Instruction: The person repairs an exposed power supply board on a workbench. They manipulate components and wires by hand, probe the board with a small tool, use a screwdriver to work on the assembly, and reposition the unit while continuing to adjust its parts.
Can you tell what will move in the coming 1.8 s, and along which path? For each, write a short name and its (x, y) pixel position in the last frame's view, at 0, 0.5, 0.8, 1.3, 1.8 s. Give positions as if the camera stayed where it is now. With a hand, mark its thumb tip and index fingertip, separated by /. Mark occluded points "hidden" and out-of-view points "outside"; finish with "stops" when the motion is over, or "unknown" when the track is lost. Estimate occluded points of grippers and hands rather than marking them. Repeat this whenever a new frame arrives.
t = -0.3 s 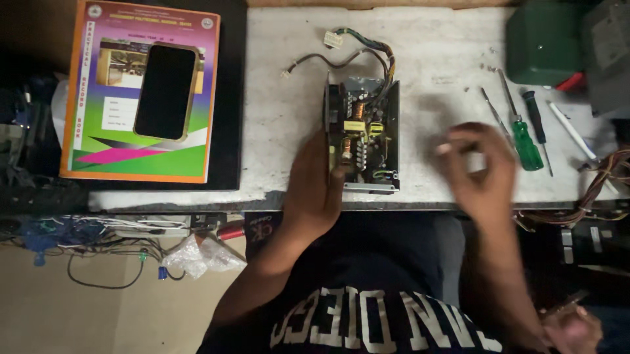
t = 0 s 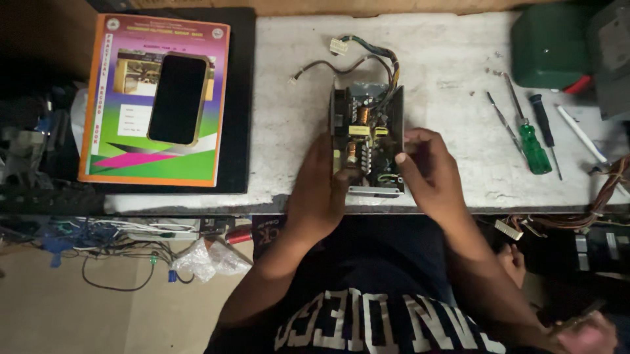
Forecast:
left hand: (343, 171)/(335, 130) (334, 176)/(327, 131) (325, 171)/(318, 136) (326, 168)/(322, 129) (329, 162)/(324, 121)

